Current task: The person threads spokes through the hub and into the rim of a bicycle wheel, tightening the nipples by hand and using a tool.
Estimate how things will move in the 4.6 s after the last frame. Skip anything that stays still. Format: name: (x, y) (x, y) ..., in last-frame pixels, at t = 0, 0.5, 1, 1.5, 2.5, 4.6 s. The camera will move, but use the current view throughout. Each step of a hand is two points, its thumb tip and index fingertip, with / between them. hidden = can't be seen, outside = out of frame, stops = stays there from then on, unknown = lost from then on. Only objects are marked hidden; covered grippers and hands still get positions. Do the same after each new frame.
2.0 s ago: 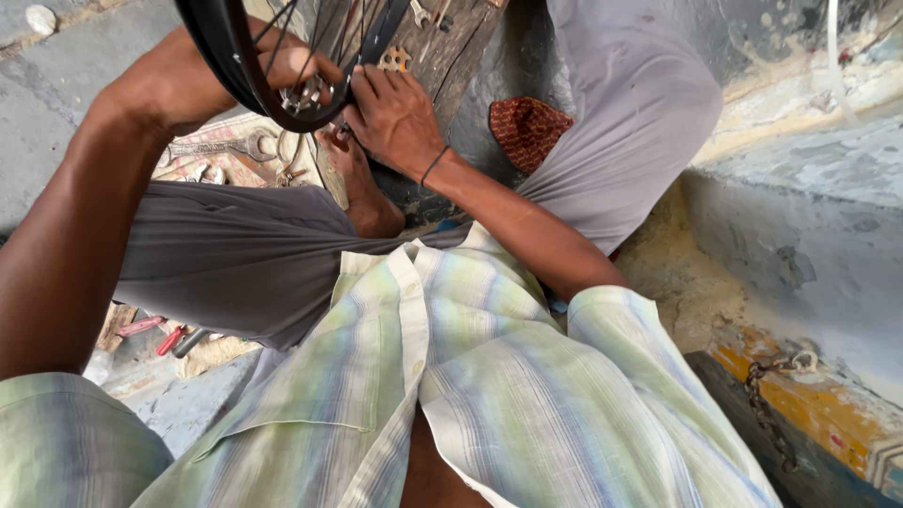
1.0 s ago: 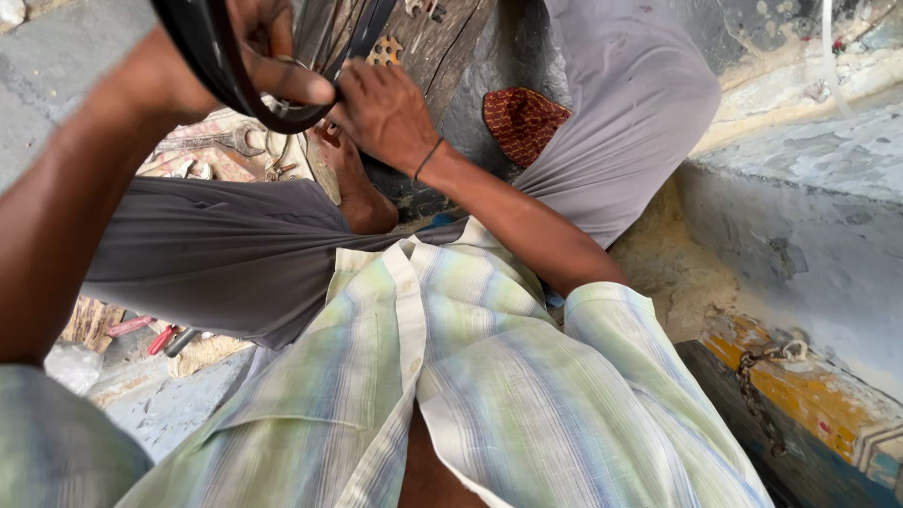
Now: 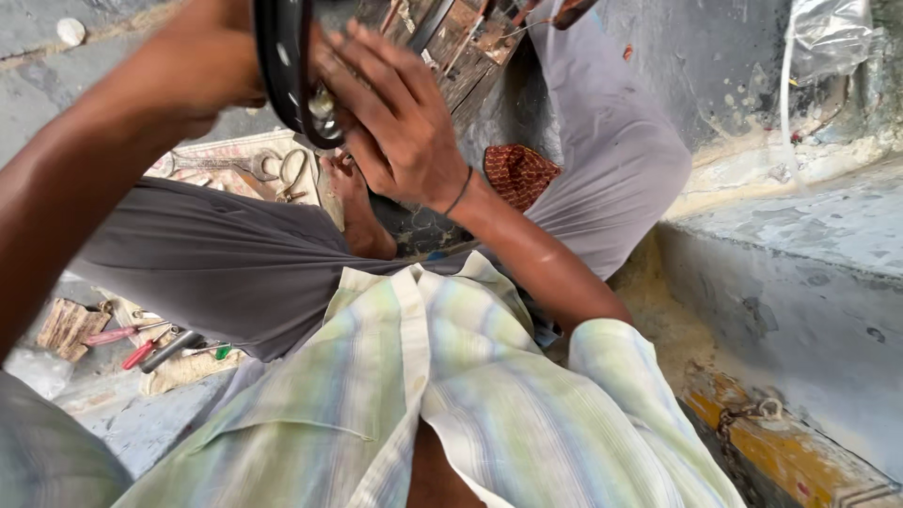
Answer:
black spoked bicycle wheel: (325, 35) (320, 6) outside outside outside (356, 29)
left hand: (308, 55)/(296, 58) (250, 94)/(187, 15) (288, 23)/outside outside outside (292, 18)/(259, 1)
right hand: (340, 108)/(328, 63) outside (296, 1)/outside outside outside (416, 51)/(451, 87)

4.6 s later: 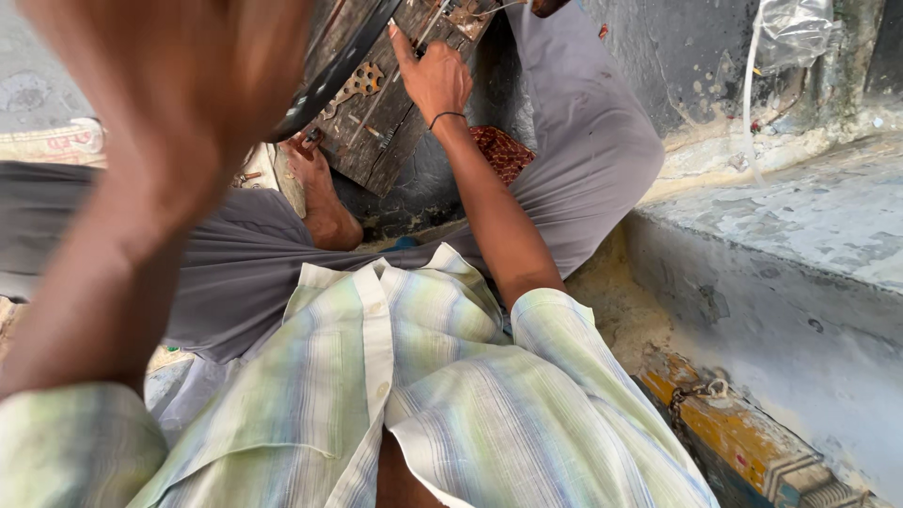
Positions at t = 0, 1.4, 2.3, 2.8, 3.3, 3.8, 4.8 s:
black spoked bicycle wheel: (332, 28) (320, 27) (275, 32) (236, 4) outside outside outside
round silver spoke wrench: hidden hidden (385, 53) (367, 38) (323, 1) outside (314, 11)
left hand: (256, 10)/outside (276, 4)/(250, 34) (221, 137)/(145, 61) (254, 93)/outside (202, 55)/outside (221, 41)/outside (221, 69)/outside
right hand: (391, 37)/(427, 78) (389, 33)/(425, 73) (389, 69)/(401, 61) (262, 43)/outside outside outside (185, 5)/outside

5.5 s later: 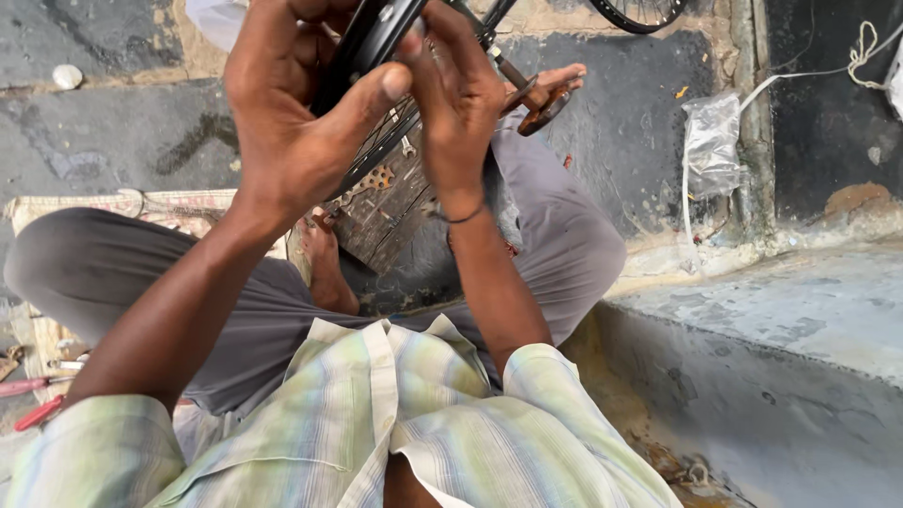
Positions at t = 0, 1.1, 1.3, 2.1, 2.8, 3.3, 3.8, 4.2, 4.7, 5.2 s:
black spoked bicycle wheel: (402, 56) (439, 35) (435, 37) (428, 31) (425, 41) (429, 43) (429, 46) (432, 40) (442, 31) (426, 37)
round silver spoke wrench: hidden (438, 91) (437, 99) (431, 130) (424, 58) (439, 84) (439, 48) (422, 64) (422, 77) hidden
left hand: (406, 83)/(361, 10) (419, 100)/(372, 20) (418, 106)/outside (403, 133)/(370, 53) (411, 86)/outside (414, 84)/(376, 14) (370, 41)/(376, 39) (391, 46)/(393, 37) (387, 52)/(367, 106) (369, 41)/(360, 82)
right hand: (424, 35)/outside (374, 97)/(422, 49) (418, 99)/(442, 60) (421, 104)/(433, 77) (442, 41)/(439, 9) (389, 56)/(426, 22) (431, 88)/(465, 51) (410, 88)/(417, 40) (411, 83)/(414, 50) (438, 59)/(411, 45)

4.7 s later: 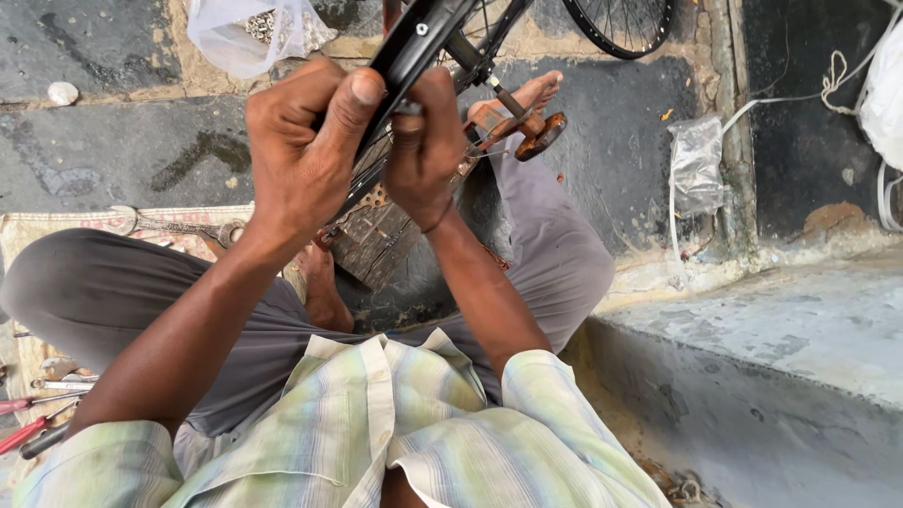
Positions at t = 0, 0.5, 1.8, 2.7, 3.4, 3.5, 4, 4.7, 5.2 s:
black spoked bicycle wheel: (423, 63) (409, 68) (356, 123) (358, 117) (349, 124) (349, 131) (346, 128) (361, 91) (394, 80)
round silver spoke wrench: (406, 106) hidden (364, 211) (336, 213) (336, 198) (342, 204) (397, 176) (403, 156) (409, 132)
left hand: (370, 86)/(354, 134) (353, 77)/(346, 113) (373, 132)/(347, 149) (369, 124)/(354, 102) (371, 137)/(355, 111) (371, 139)/(355, 113) (361, 137)/(342, 110) (348, 143)/(314, 99) (386, 149)/(356, 95)
right hand: (395, 112)/(398, 81) (421, 88)/(396, 74) (356, 221)/(363, 213) (321, 205)/(341, 213) (319, 191)/(342, 199) (325, 194)/(343, 194) (380, 188)/(390, 185) (341, 133)/(336, 74) (353, 129)/(395, 99)

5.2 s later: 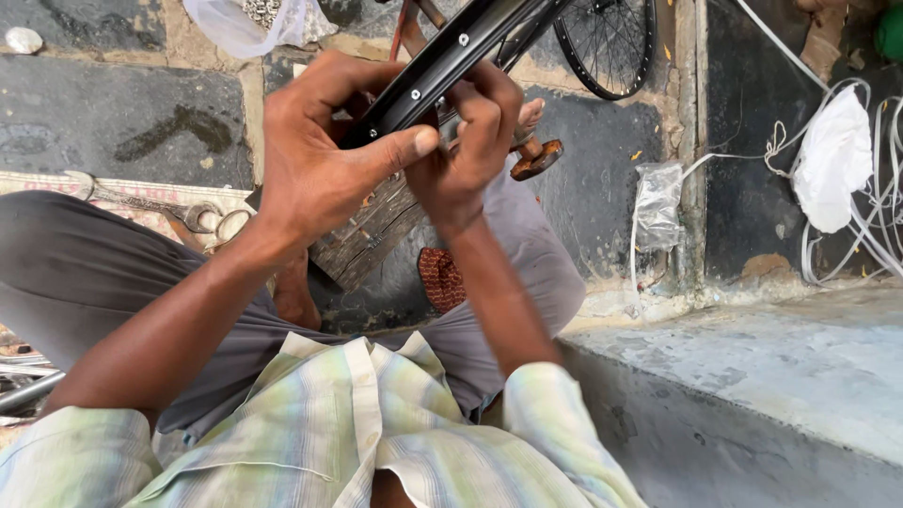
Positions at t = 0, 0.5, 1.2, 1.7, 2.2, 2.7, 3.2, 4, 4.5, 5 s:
black spoked bicycle wheel: (444, 73) (433, 76) (439, 70) (441, 69) (418, 73) (418, 73) (425, 91) (425, 88) (405, 83) (353, 109)
round silver spoke wrench: (449, 127) (485, 74) hidden hidden hidden hidden (468, 56) (464, 63) (457, 133) (454, 166)
left hand: (429, 141)/(403, 82) (424, 133)/(394, 30) (439, 121)/(413, 73) (446, 120)/(430, 71) (440, 116)/(433, 50) (437, 103)/(414, 31) (430, 44)/(416, 51) (433, 48)/(410, 87) (390, 43)/(386, 71) (244, 108)/(263, 129)
right hand: (393, 116)/(441, 92) (474, 109)/(501, 89) (420, 107)/(435, 55) (465, 103)/(499, 39) (453, 90)/(469, 59) (439, 57)/(474, 36) (468, 65)/(482, 47) (450, 83)/(450, 41) (433, 69)/(467, 48) (449, 169)/(447, 179)

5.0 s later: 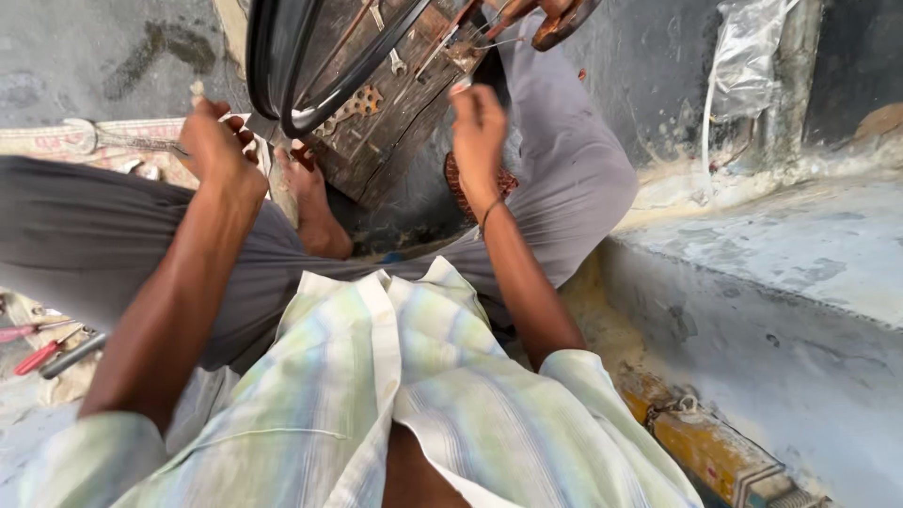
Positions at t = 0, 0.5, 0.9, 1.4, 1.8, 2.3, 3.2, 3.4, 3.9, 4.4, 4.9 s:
black spoked bicycle wheel: (332, 31) (349, 48) (349, 48) (349, 48) (330, 48) (333, 58) (358, 20) outside outside outside outside
left hand: (195, 52)/(225, 75) (132, 111)/(126, 122) (191, 142)/(155, 137) (231, 173)/(153, 138) (339, 133)/(315, 114) (336, 149)/(295, 116) (356, 88)/outside (353, 48)/outside (352, 19)/outside (348, 51)/outside (385, 44)/outside
right hand: (453, 93)/(454, 106) (405, 78)/(435, 109) (405, 72)/(436, 105) (406, 71)/(433, 105) (405, 71)/(431, 105) (405, 74)/(428, 104) (347, 29)/outside (330, 23)/outside outside outside (377, 57)/outside

